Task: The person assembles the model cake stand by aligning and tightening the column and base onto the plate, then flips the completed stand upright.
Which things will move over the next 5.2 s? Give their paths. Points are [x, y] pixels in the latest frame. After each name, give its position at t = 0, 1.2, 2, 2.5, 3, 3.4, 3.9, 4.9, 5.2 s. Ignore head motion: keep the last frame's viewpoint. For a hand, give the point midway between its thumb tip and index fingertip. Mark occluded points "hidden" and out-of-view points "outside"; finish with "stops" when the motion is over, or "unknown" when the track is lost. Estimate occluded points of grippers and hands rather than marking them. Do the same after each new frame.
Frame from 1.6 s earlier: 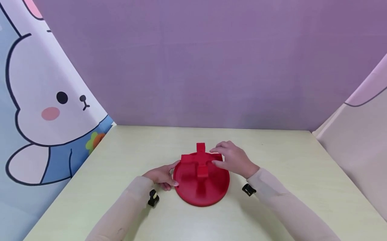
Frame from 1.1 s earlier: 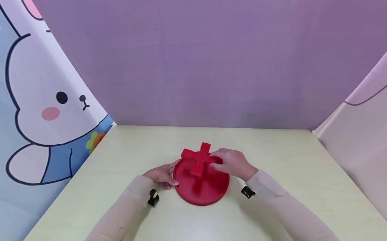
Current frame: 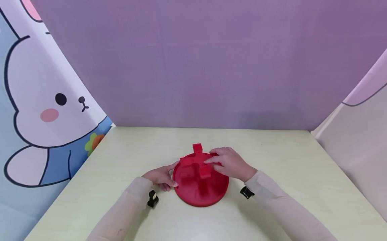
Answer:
right hand: [209, 165] [205, 158] [206, 161] [206, 165] [206, 157] [202, 157] [201, 160] [206, 159] [207, 161]

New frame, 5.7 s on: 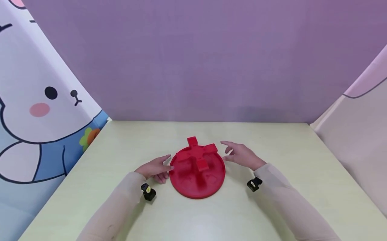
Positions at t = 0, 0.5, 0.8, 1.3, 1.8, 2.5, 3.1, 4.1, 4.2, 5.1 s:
red cross-shaped base with column: [197, 152] [197, 152] [197, 152] [197, 152] [197, 152] [198, 151] [202, 151] [209, 137] [208, 134] [206, 126]
round red plate: [197, 172] [197, 172] [197, 172] [197, 172] [197, 172] [198, 176] [202, 174] [209, 168] [210, 167] [209, 154]
left hand: [171, 163] [173, 163] [173, 164] [174, 165] [174, 166] [173, 168] [174, 164] [180, 155] stops
right hand: [221, 151] [221, 157] [222, 160] [219, 163] [218, 165] [220, 170] [224, 163] [237, 163] [236, 162] [236, 153]

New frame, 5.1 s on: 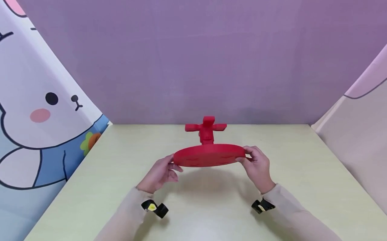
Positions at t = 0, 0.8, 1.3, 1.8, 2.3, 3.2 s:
round red plate: [209, 156] [207, 147] [207, 146] [208, 145] [207, 145] [205, 151]
left hand: [178, 158] [175, 156] [177, 152] [178, 145] [177, 142] [178, 146]
right hand: [237, 154] [234, 152] [234, 147] [234, 142] [232, 142] [232, 149]

